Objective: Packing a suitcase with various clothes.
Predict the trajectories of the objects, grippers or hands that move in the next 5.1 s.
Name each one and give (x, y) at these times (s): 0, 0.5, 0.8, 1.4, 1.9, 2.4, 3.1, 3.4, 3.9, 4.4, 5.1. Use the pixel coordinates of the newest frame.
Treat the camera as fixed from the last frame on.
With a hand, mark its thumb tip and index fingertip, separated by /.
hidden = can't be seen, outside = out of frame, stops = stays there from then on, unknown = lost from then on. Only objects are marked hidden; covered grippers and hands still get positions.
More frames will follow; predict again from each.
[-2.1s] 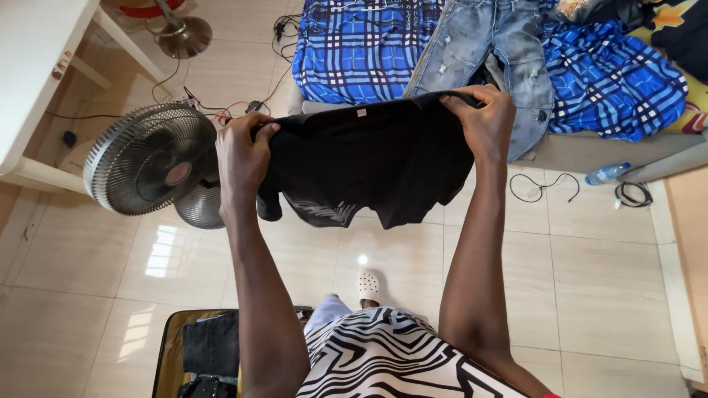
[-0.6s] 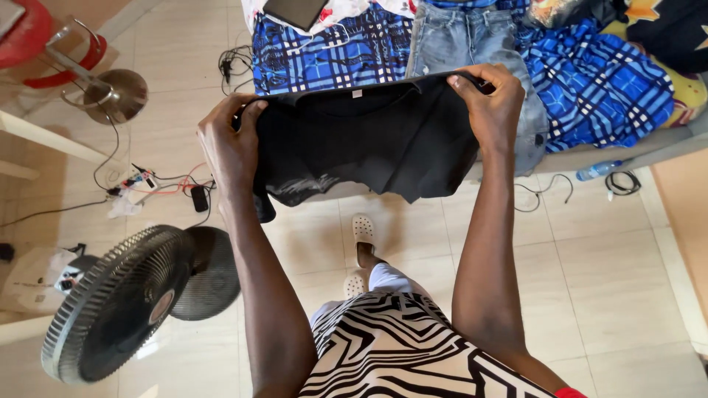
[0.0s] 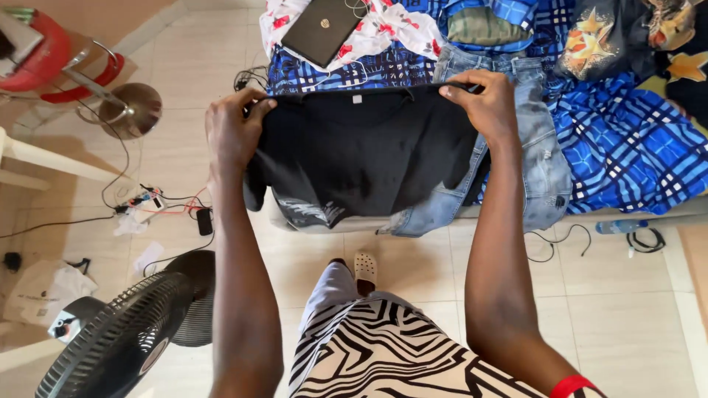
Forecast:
black T-shirt with silver lettering: (356, 155) (360, 143) (363, 145) (366, 194) stops
left hand: (273, 101)/(265, 98) (289, 98)/(284, 93) (297, 109)/(299, 105) (325, 131)/(327, 125) (341, 160)/(338, 151) (354, 230)/(346, 218) outside outside outside outside outside
right hand: (444, 93)/(449, 83) (435, 102)/(436, 93) (430, 79)/(432, 78) (409, 135)/(406, 125) (400, 156)/(402, 143) (399, 189)/(396, 175) (341, 367)/(327, 355) outside outside outside outside

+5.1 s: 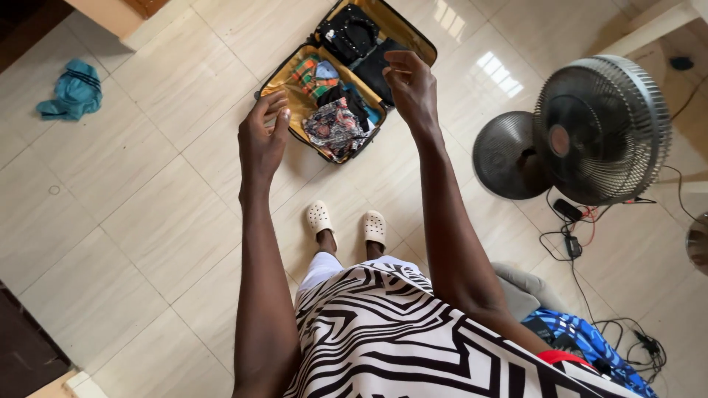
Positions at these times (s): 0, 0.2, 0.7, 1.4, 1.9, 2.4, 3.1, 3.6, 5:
red, navy and white patterned shorts: (335, 128) (335, 128) (335, 128) (335, 128) (335, 128) (335, 128) (335, 128) (335, 128) (356, 90)
left hand: (287, 112)/(285, 94) (243, 107)/(241, 89) (233, 75)/(232, 61) (275, 46)/(273, 25) (258, 16)/outside (278, 31)/(279, 12) (333, 81)/(340, 65) (346, 94)/(353, 81) (350, 60)/(357, 46)
right hand: (386, 70)/(388, 56) (348, 63)/(348, 50) (348, 50)/(351, 37) (363, 28)/(367, 17) (360, 23)/(368, 17) (372, 47)/(376, 41) (375, 80)/(375, 76) (370, 103)/(372, 97) (366, 87)/(377, 82)

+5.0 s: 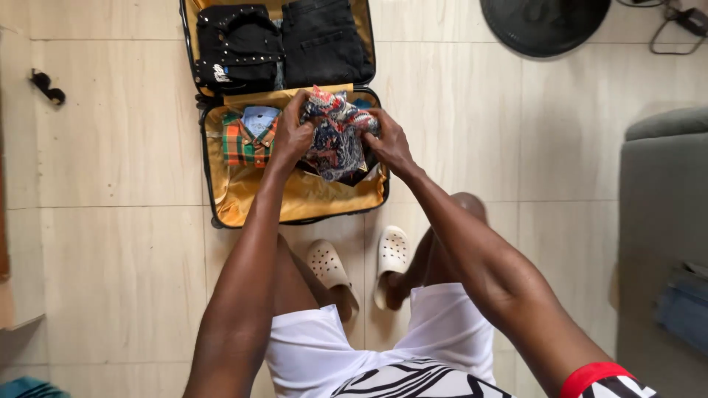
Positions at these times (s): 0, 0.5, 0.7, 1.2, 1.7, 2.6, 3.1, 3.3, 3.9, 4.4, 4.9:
red, navy and white patterned shorts: (335, 135) (337, 112) (351, 114) (384, 211) (425, 247) (545, 359) (521, 304) (553, 308) (423, 253) (645, 242) (649, 261)
left hand: (317, 118)/(311, 93) (288, 96)/(266, 62) (279, 105)/(253, 67) (333, 314)/(266, 247) outside/(356, 346) outside/(672, 396) outside outside unknown
right hand: (359, 133)/(364, 113) (445, 126)/(448, 113) (554, 173)/(538, 141) (633, 355)/(609, 295) (561, 370)/(531, 311) unknown

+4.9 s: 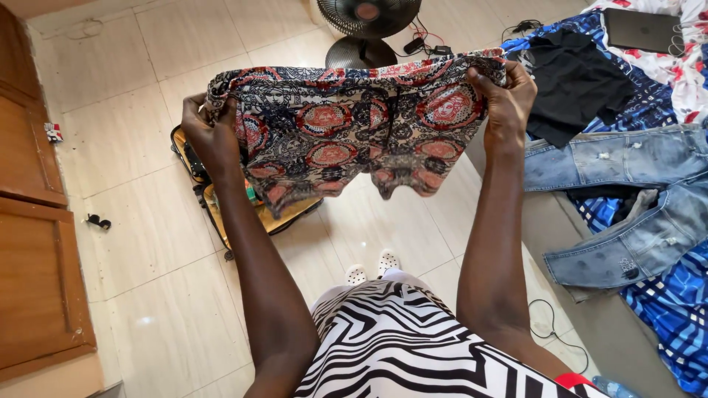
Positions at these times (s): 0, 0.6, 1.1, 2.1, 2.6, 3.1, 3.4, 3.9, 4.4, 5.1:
red, navy and white patterned shorts: (354, 122) (377, 131) (429, 108) (506, 114) (551, 128) (539, 142) (547, 141) (507, 159) (559, 194) (559, 194)
left hand: (234, 99)/(214, 98) (275, 90)/(255, 80) (353, 48)/(355, 34) outside outside outside outside (547, 9)/(555, 5) (537, 51)/(542, 48) (607, 50)/(612, 58)
right hand: (470, 72)/(485, 63) (505, 83)/(522, 75) (592, 80)/(604, 75) (662, 105)/(684, 111) outside (707, 134)/outside (697, 143)/outside (663, 158)/(680, 158) (623, 162)/(649, 164) (645, 106)/(653, 107)

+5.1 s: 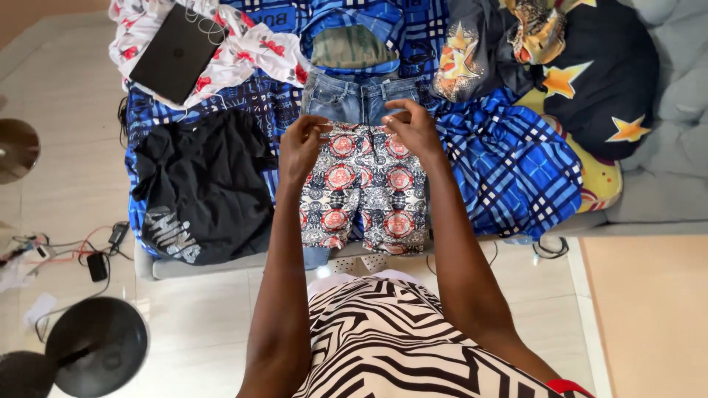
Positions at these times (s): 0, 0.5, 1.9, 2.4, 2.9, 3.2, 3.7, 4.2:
left hand: (315, 125)/(325, 121) (375, 80)/(374, 68) (239, 375)/(221, 369) outside outside outside outside outside
right hand: (385, 119)/(388, 106) (418, 53)/(413, 37) (249, 311)/(235, 300) outside outside outside outside outside

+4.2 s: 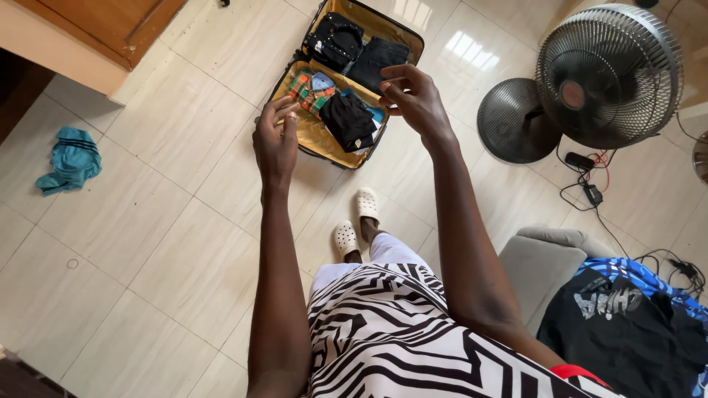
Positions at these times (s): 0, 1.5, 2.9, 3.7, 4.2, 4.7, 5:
left hand: (291, 114)/(289, 98) (257, 1)/outside (180, 43)/(189, 30) (259, 54)/(264, 54) (290, 79)/(293, 82) (298, 89)/(297, 98) (301, 86)/(303, 91)
right hand: (383, 85)/(384, 75) (346, 18)/(354, 15) (238, 57)/(249, 53) (294, 55)/(300, 54) (323, 94)/(323, 95) (327, 103)/(328, 109) (330, 97)/(328, 102)

